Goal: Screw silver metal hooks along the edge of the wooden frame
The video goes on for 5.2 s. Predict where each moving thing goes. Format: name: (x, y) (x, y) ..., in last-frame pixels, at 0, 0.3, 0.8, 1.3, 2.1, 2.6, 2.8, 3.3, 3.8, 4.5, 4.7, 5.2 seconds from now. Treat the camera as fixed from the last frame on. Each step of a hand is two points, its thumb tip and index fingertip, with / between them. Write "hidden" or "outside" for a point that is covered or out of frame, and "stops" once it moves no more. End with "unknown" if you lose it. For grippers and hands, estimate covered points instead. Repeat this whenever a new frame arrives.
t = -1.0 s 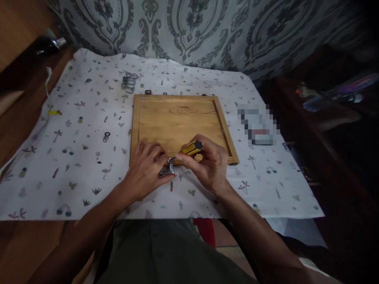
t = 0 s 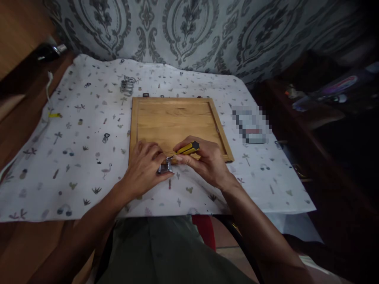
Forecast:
yellow and black screwdriver: (185, 150) (183, 148) (199, 141) (190, 145) (190, 146) (182, 146) (183, 145) (184, 143) (193, 143) (188, 145) stops
left hand: (173, 172)/(166, 161) (173, 171)/(168, 160) (172, 171)/(166, 161) (173, 172)/(165, 162) (173, 171)/(167, 162) (173, 171)/(168, 159) (173, 172)/(166, 160) (173, 172)/(166, 162) (172, 172)/(166, 161) (152, 153)/(150, 149) (135, 149)/(136, 148) (164, 180)/(158, 159)
right hand: (172, 157)/(175, 156) (169, 153)/(175, 154) (192, 137)/(190, 145) (180, 143)/(179, 149) (179, 145)/(180, 151) (171, 149)/(173, 152) (173, 147)/(174, 151) (174, 146)/(174, 149) (187, 142)/(184, 147) (178, 147)/(178, 150) stops

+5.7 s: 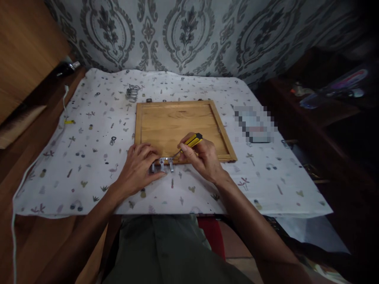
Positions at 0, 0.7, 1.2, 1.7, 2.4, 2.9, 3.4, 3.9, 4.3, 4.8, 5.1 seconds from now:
yellow and black screwdriver: (189, 144) (188, 143) (189, 143) (190, 142) (190, 142) (190, 142) (186, 145) (177, 147) (175, 146) stops
left hand: (165, 172)/(160, 162) (178, 175)/(167, 161) (174, 172)/(166, 162) (167, 173)/(157, 156) stops
right hand: (180, 145)/(181, 149) (180, 144)/(180, 148) (180, 145)/(181, 148) (181, 143)/(181, 148) (181, 143)/(182, 148) (181, 143)/(181, 148) (179, 144)/(177, 148) (170, 147)/(169, 150) (164, 149)/(166, 151) (165, 147)/(167, 150) (162, 149)/(166, 151)

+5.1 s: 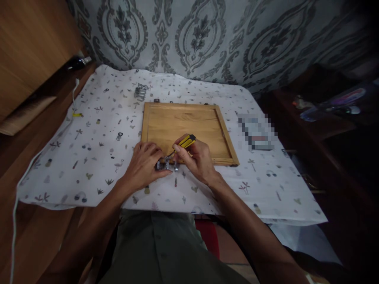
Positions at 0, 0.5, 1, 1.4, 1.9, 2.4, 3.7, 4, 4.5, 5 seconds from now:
yellow and black screwdriver: (183, 145) (185, 147) (205, 145) (207, 144) (210, 144) (209, 144) (202, 138) stops
left hand: (171, 170)/(164, 160) (171, 171)/(164, 160) (173, 175)/(162, 160) (145, 149)/(146, 149) (158, 180)/(157, 154) (159, 171)/(157, 159) unknown
right hand: (172, 146)/(174, 150) (177, 145)/(177, 149) (198, 140)/(194, 148) (204, 138)/(197, 146) (209, 137)/(202, 144) (208, 138)/(203, 145) (209, 129)/(200, 132) (212, 127)/(207, 128) stops

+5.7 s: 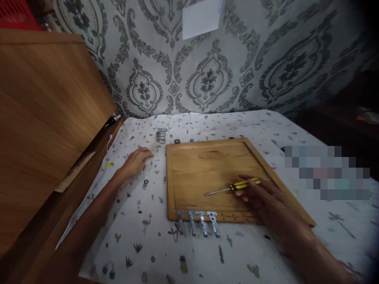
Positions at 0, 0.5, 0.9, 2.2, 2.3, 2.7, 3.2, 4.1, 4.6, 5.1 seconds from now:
yellow and black screwdriver: (235, 187) (235, 187) (235, 187) (233, 190) (230, 187) (233, 190) (235, 191) (247, 192) (253, 194) (253, 194)
tiny metal screw: hidden hidden hidden hidden hidden hidden (172, 177) (214, 214) (216, 216) (216, 217)
left hand: (146, 156)/(154, 157) (160, 145)/(159, 141) (159, 145)/(157, 140) (151, 173)/(156, 170) (154, 172)/(157, 171) (153, 167)/(154, 169) (170, 177)/(169, 178) (215, 213)/(208, 218) (219, 215)/(210, 221) (220, 216)/(211, 221)
right hand: (245, 178)/(239, 176) (246, 179)/(240, 177) (243, 178)/(238, 177) (238, 181)/(236, 180) (239, 181)/(237, 180) (242, 183)/(238, 181) (249, 184)/(240, 180) (260, 186)/(247, 184) (266, 188)/(250, 185) (265, 187)/(249, 185)

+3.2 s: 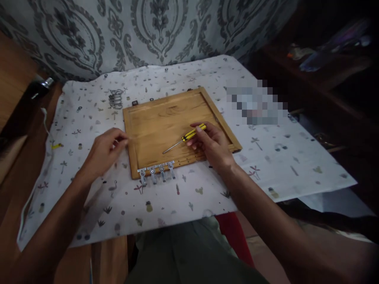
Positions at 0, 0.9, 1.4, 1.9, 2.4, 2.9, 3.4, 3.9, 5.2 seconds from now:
yellow and black screwdriver: (187, 137) (195, 135) (199, 134) (199, 134) (200, 134) (198, 136) (200, 134) (210, 165) (198, 173)
tiny metal screw: (129, 140) (171, 162) (173, 163) (173, 164) (174, 163) (175, 159) hidden hidden hidden
left hand: (126, 141)/(127, 142) (171, 160)/(166, 167) (175, 161)/(168, 168) (175, 162)/(168, 168) (176, 163)/(170, 166) (176, 158)/(169, 165) (177, 178)/(168, 160) (175, 176)/(169, 165) (178, 177)/(170, 166)
right hand: (195, 126)/(192, 127) (202, 125)/(196, 128) (205, 124)/(198, 128) (204, 125)/(197, 128) (205, 125)/(198, 128) (204, 125)/(197, 128) (211, 122)/(202, 123) (195, 164)/(195, 168) (187, 172)/(182, 174)

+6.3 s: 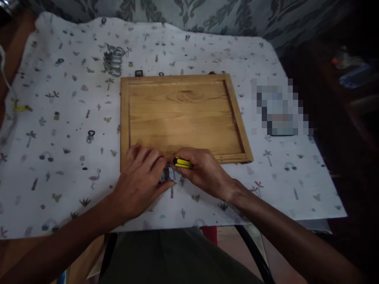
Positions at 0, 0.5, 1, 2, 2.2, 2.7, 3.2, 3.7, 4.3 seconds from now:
yellow and black screwdriver: (188, 165) (188, 168) (208, 183) (219, 187) stops
tiny metal screw: hidden hidden hidden hidden hidden (178, 170) (177, 163) (174, 163) (170, 163)
right hand: (172, 163)/(174, 169) (175, 166)/(169, 168) (185, 192)/(185, 179) (175, 173)/(173, 176) (180, 173)/(178, 174) (186, 176)/(178, 178) (180, 162)/(172, 163) (175, 165)/(170, 168) (175, 166)/(168, 167)

